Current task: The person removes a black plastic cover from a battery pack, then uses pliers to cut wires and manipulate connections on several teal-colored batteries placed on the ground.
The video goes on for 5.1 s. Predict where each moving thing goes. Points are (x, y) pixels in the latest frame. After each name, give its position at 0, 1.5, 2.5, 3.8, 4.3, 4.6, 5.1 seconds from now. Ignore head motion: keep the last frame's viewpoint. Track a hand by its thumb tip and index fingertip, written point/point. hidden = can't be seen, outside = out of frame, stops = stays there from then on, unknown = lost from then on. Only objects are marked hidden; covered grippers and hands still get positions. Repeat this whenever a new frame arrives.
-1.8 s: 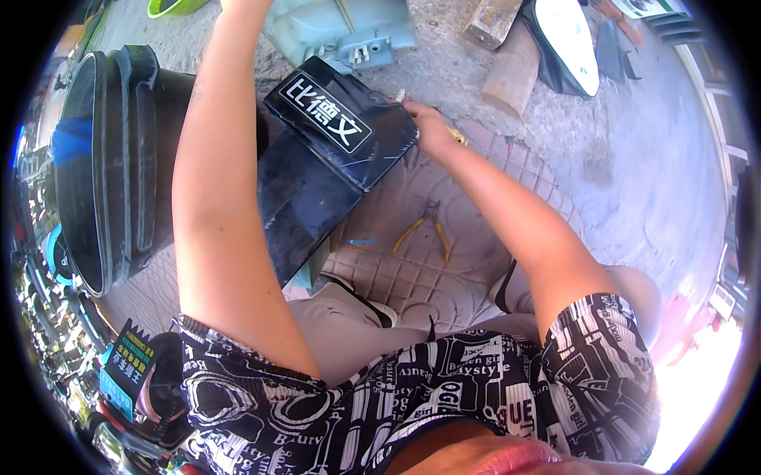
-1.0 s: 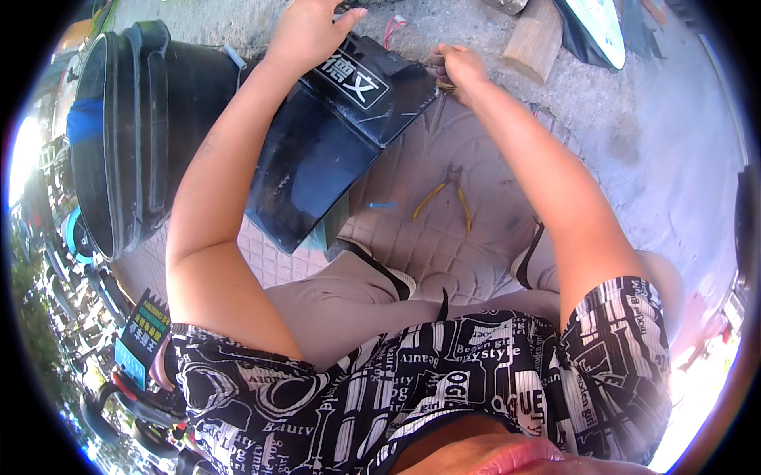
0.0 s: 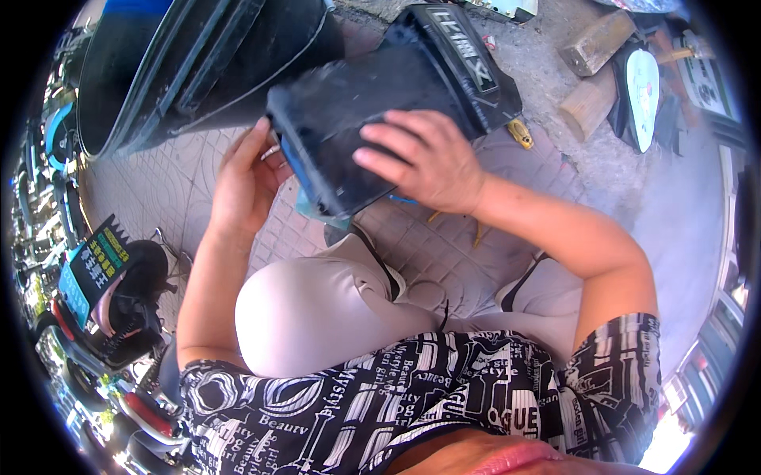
black plastic battery case with white characters: (386, 116) (566, 22) (577, 34) (609, 23) (611, 30) (603, 40) (635, 39)
left hand: (259, 122)/(282, 118) outside outside outside outside outside unknown
right hand: (397, 167)/(362, 152) outside (510, 137)/(520, 121) (514, 35)/(497, 20) (463, 21)/(450, 7) (439, 26)/(432, 11) outside

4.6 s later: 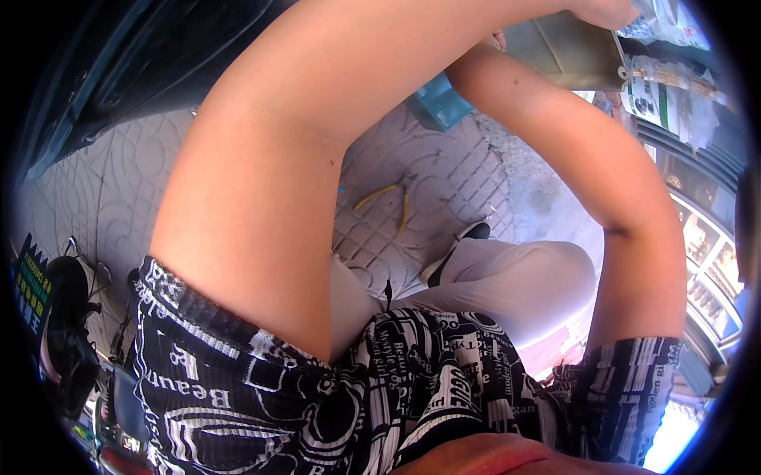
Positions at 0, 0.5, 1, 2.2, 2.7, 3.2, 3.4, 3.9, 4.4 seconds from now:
black plastic battery case with white characters: (565, 50) (598, 56) (594, 60) (551, 59) (570, 131) (576, 114) (581, 91) (576, 85) (561, 120)
yellow-handled screwdriver: hidden hidden (498, 39) (482, 141) (501, 149) (542, 141) (558, 131) (546, 145) (505, 144)
left hand: (604, 6)/(596, 1) (632, 11)/(626, 10) (644, 53)/(615, 14) (627, 52)/(593, 17) (637, 115)/(612, 76) (651, 101)/(609, 59) (654, 77)/(606, 27) (649, 67)/(602, 25) (628, 109)/(598, 83)
right hand: (403, 9)/outside outside (484, 4)/outside (473, 115)/(465, 126) (493, 126)/(483, 144) (522, 136)/(522, 156) (534, 130)/(540, 152) (539, 155)/(542, 147) (492, 132)/(485, 146)

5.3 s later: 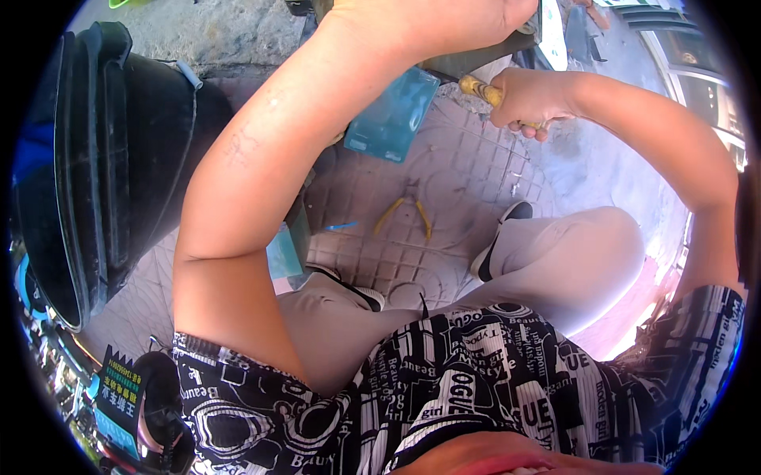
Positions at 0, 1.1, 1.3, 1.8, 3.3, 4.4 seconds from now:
black plastic battery case with white characters: (476, 57) (395, 65) (368, 101) (284, 159) (323, 205) (301, 171)
yellow-handled screwdriver: (485, 91) (490, 94) (466, 69) (394, 77) (438, 82) (446, 18)
left hand: outside (394, 39)/(392, 20) (333, 108)/(331, 75) (193, 239)/(196, 232) (206, 291)/(237, 257) (141, 275)/(160, 228)
right hand: (498, 125)/(503, 121) (490, 107)/(498, 101) (451, 81)/(462, 93) (385, 80)/(374, 96) (415, 81)/(404, 100) (447, 28)/(437, 45)

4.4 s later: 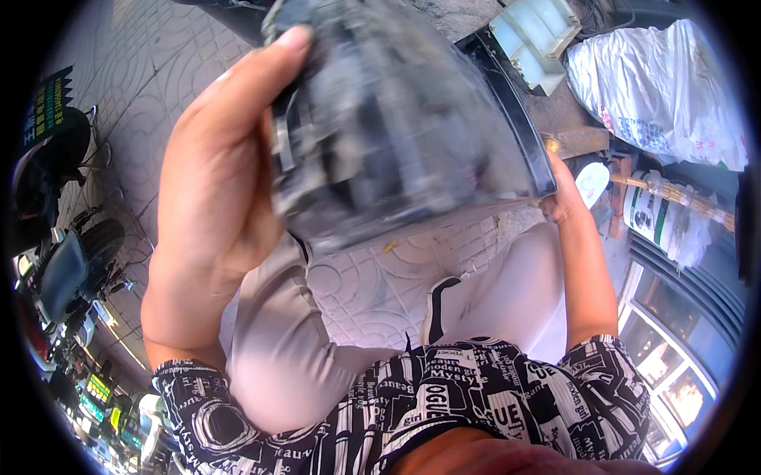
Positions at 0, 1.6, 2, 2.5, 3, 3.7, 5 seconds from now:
pale plastic battery case lid: (531, 42) (500, 86) (511, 104) stops
yellow-handled screwdriver: (552, 146) (581, 65) (499, 173) (457, 165) (462, 174) (459, 175) (452, 195)
left hand: (284, 47)/(351, 48) (435, 125)/(429, 79) (433, 116)/(426, 74) (425, 116)/(419, 75) (435, 117)/(421, 74) (407, 125)/(356, 93) (462, 39)/(452, 11)
right hand: (546, 151)/(528, 151) (563, 65)/(570, 68) (502, 185)/(497, 160) (474, 179)/(469, 170) (467, 188)/(463, 164) (467, 190)/(465, 168) (452, 207)/(461, 197)

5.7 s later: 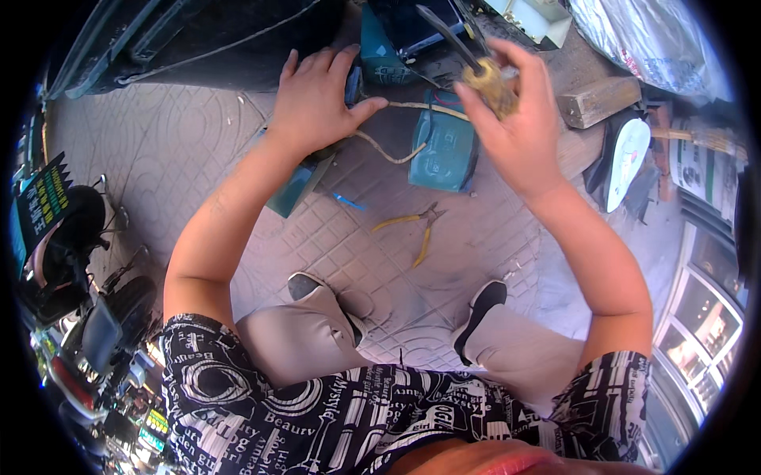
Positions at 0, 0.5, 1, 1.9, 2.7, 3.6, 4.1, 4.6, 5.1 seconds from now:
pale plastic battery case lid: (529, 18) (475, 28) (563, 45) (563, 48) (546, 68) stops
yellow-handled screwdriver: (485, 77) (512, 0) (659, 63) (567, 111) (464, 175) (329, 226) (348, 212) (349, 219) (350, 227)
teal battery: (295, 184) (295, 184) (295, 184) (300, 150) (264, 167) (263, 161) stops
teal battery: (345, 93) (345, 99) (324, 103) (333, 99) (333, 99) (333, 99) (364, 108) (370, 143) (381, 128)
left hand: (374, 98)/(352, 50) (363, 116)/(366, 81) (357, 123)/(369, 91) (307, 183)/(282, 116) (239, 154)/(231, 123) (341, 175)/(343, 166) (363, 157)/(358, 148) (363, 211)/(345, 183) (386, 171)/(368, 158)
right hand: (471, 85)/(492, 52) (500, 14)/outside (637, 43)/(634, 53) (541, 102)/(546, 109) (457, 184)/(467, 172) (379, 133)/(395, 108) (387, 143)/(406, 156) (400, 175)/(424, 185) (413, 118)/(433, 95)

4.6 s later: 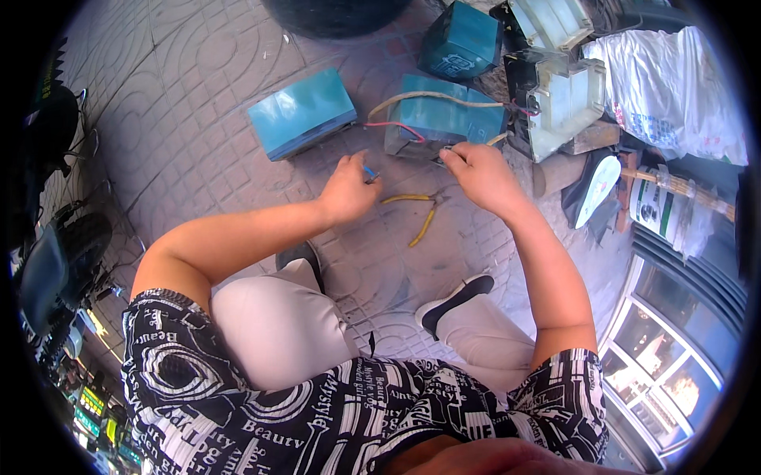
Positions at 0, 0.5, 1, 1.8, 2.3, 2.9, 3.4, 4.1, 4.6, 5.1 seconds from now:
yellow-handled screwdriver: (357, 189) (358, 197) (358, 200) (359, 205) (377, 186) (346, 249) (334, 258) (320, 265) (313, 268) (309, 271)
teal battery: (426, 116) (429, 108) (437, 96) (428, 102) (418, 101) (390, 101) stops
left hand: (380, 182)/(361, 152) (412, 149)/(390, 134) (376, 189)/(368, 179) (391, 162)/(390, 163) (388, 138)/(396, 139) (409, 208)/(407, 216) (407, 234)/(402, 238) (396, 251)/(378, 260) (388, 255)/(367, 264) (383, 258)/(365, 265)
right hand: (443, 153)/(455, 168) (470, 107)/(490, 95) (393, 121)/(483, 115) (399, 103)/(463, 75) (429, 85)/(438, 79) (416, 97)/(408, 80) (385, 182)/(375, 168) (382, 154)/(370, 119) (433, 123)/(433, 98) (409, 208)/(398, 179)

